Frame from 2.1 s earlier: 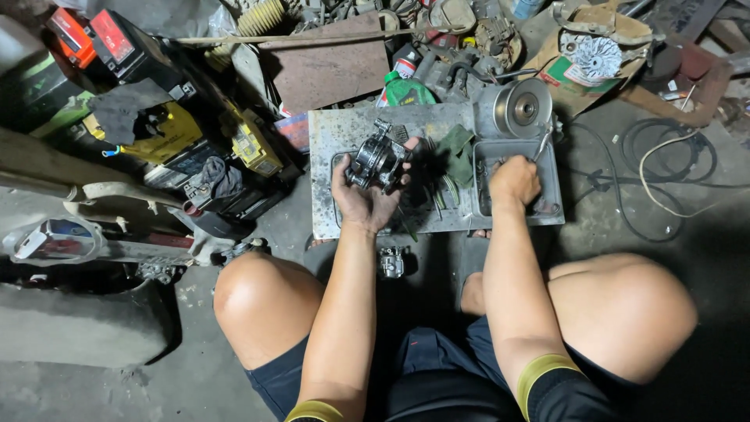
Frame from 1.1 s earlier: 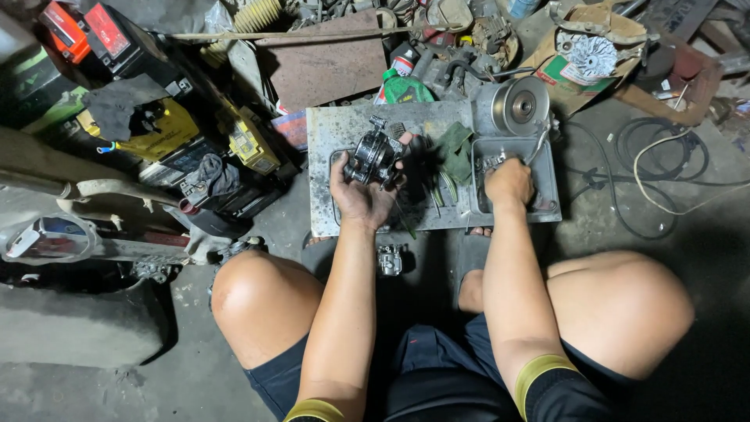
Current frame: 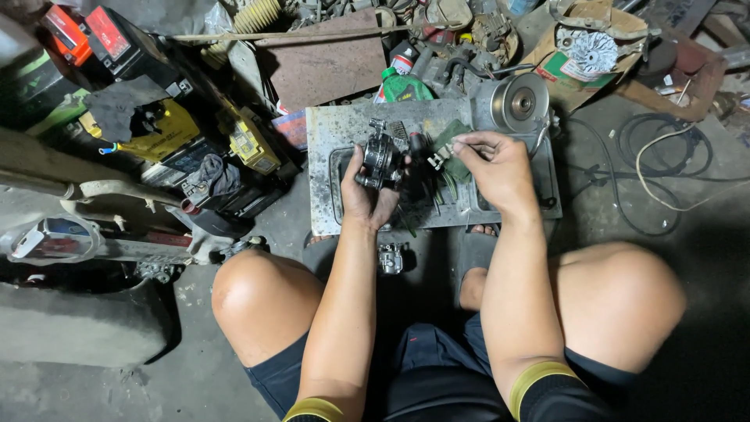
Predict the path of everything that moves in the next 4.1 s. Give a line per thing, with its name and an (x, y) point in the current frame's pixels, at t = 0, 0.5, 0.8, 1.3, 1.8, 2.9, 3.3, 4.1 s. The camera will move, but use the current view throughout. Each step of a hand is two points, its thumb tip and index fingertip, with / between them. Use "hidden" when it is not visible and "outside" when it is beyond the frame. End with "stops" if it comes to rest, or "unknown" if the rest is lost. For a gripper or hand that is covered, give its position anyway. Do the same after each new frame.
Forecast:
metal brake caliper body: (380, 158) (380, 166) (381, 168) (374, 170) (367, 160) stops
small metal spring clip: (441, 156) (421, 169) (410, 171) (398, 167) (389, 153) (376, 153) stops
left hand: (359, 145)/(383, 147) (356, 158)/(372, 141) (362, 166)/(366, 143) (364, 168)/(360, 145) (356, 150)/(354, 138) stops
right hand: (454, 145)/(456, 137) (434, 154)/(434, 145) (418, 157)/(415, 150) (410, 156)/(403, 146) (403, 144)/(404, 141) (386, 154)/(383, 149) (384, 156)/(384, 154) (384, 160)/(381, 153)

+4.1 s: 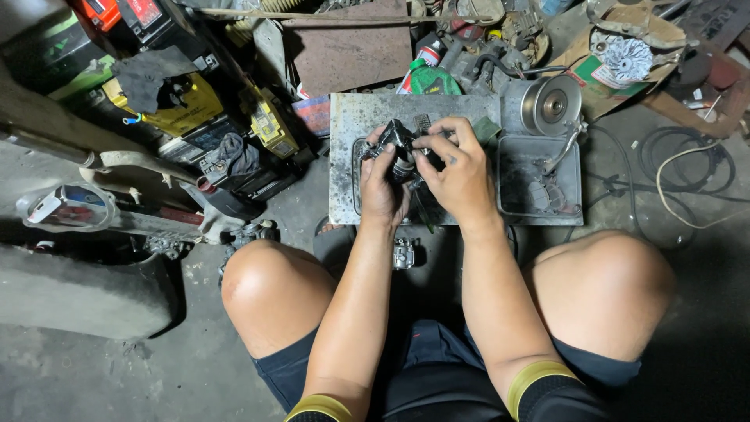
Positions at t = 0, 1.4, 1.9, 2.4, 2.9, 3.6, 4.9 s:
metal brake caliper body: (396, 151) (402, 154) (412, 153) (411, 155) (407, 151) (399, 151) (393, 149)
left hand: (388, 143)/(382, 129) (391, 141)/(389, 141) (402, 145)/(401, 144) (403, 151)/(405, 148) (406, 156)/(383, 138) (400, 153)/(375, 140) (409, 167)/(367, 142)
right hand: (417, 153)/(416, 145) (424, 161)/(422, 130) (428, 157)/(426, 130) (425, 160)/(423, 135) (426, 158)/(423, 133) (422, 161)/(418, 134) (416, 151)/(421, 148)

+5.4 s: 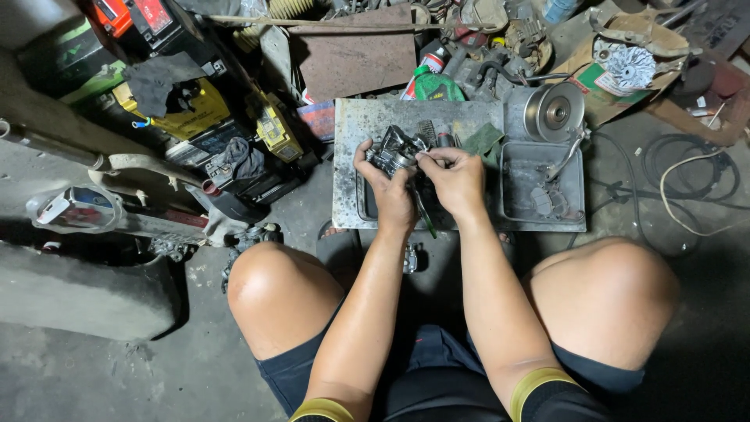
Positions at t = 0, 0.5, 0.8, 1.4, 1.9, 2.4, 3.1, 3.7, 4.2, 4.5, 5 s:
left hand: (409, 172)/(366, 147) (415, 166)/(374, 140) (413, 167)/(375, 139) (424, 174)/(390, 139) (418, 165)/(379, 140) (422, 164)/(379, 141) (420, 162)/(376, 138) (415, 162)/(372, 145) (419, 164)/(377, 145) (412, 159)/(378, 148) (409, 163)/(380, 153)
right hand: (419, 158)/(425, 154) (424, 159)/(428, 158) (437, 152)/(434, 139) (429, 160)/(432, 151) (438, 147)/(440, 144) (446, 145)/(444, 131) (432, 148)/(429, 140) (428, 155)/(428, 150) (429, 158)/(422, 149) (425, 169)/(413, 161) (422, 171)/(416, 150)

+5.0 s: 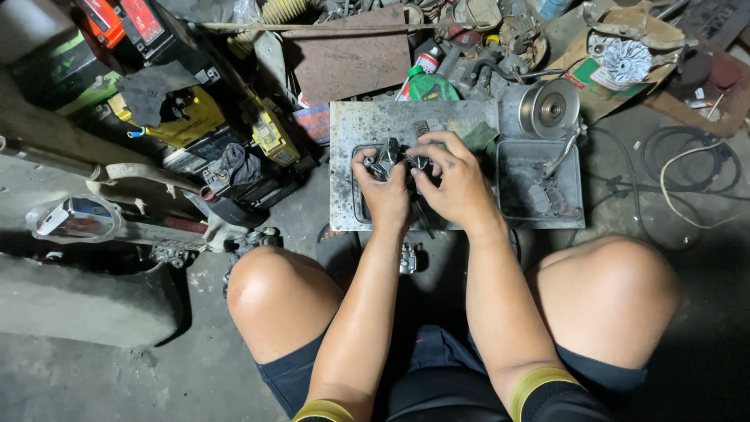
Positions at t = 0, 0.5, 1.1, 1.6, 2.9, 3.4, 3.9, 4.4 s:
metal brake caliper body: (398, 161) (398, 160) (401, 160) (405, 162) (410, 166) (420, 165) stops
left hand: (404, 164)/(374, 156) (402, 163)/(376, 155) (404, 166)/(378, 158) (394, 158)/(372, 128) (375, 140)/(420, 125) (387, 140)/(413, 125) (380, 141)/(399, 117) (385, 142)/(403, 118)
right hand: (416, 173)/(409, 151) (423, 172)/(418, 143) (424, 172)/(420, 143) (432, 159)/(437, 137) (456, 181)/(455, 169) (470, 169)/(477, 169) (547, 199)/(556, 198) (558, 207)/(567, 202)

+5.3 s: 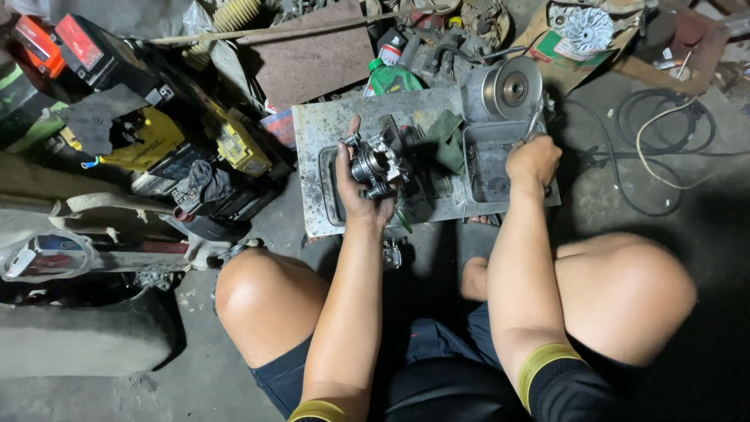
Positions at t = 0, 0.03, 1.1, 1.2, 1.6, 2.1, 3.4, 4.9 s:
metal brake caliper body: (375, 164) (374, 164) (359, 168) (359, 169) (354, 175) (349, 173) (369, 170) (365, 174)
metal caliper bracket with pins: (532, 127) (531, 127) (422, 146) (415, 149) (395, 152) (410, 155) (386, 151) (371, 158)
left hand: (341, 144)/(355, 118) (340, 143)/(354, 118) (327, 146)/(330, 122) (329, 148)/(329, 124) (321, 154)/(325, 131) (304, 157)/(322, 132) (326, 153)/(339, 133) (334, 153)/(350, 134)
right hand: (522, 144)/(525, 145) (522, 143)/(524, 144) (432, 144)/(426, 143) (423, 145)/(420, 144) (407, 153)/(405, 101) (428, 149)/(413, 117) (392, 146)/(389, 137) (376, 158)/(374, 148)

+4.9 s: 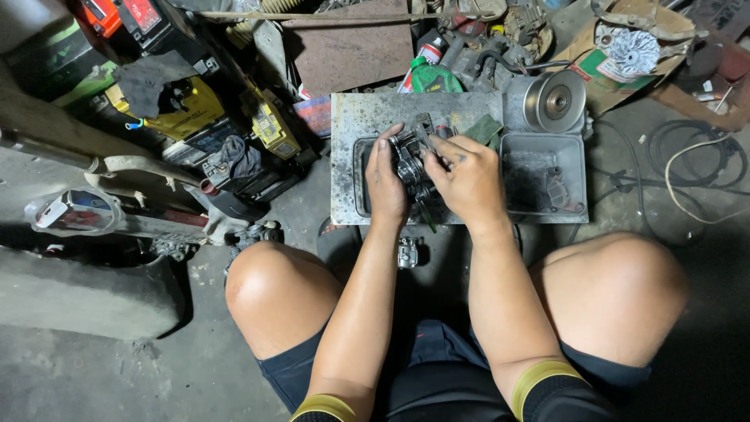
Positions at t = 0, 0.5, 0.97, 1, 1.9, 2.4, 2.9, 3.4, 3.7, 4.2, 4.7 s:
metal brake caliper body: (410, 166) (411, 167) (411, 166) (411, 166) (394, 161) (390, 151) (398, 158) (406, 159) stops
metal caliper bracket with pins: (428, 150) (427, 150) (424, 151) (425, 151) (386, 161) (396, 132) (404, 138) (410, 139) (410, 140) (407, 149) (404, 153)
left hand: (382, 142)/(400, 126) (382, 143)/(400, 125) (383, 143)/(403, 129) (382, 144)/(403, 129) (348, 134)/(376, 122) (358, 131)/(383, 114) (374, 140)/(377, 105) (377, 146)/(378, 112) (379, 146)/(381, 114) (379, 147)/(378, 125) (379, 149)/(375, 130)
right hand: (425, 151)/(425, 141) (428, 151)/(428, 141) (426, 158)/(422, 145) (426, 160)/(421, 146) (394, 208)/(415, 128) (387, 198)/(409, 134) (388, 191)/(415, 140) (389, 183)/(419, 140) (397, 182)/(421, 143) (398, 184)/(422, 152) (398, 185)/(418, 157)

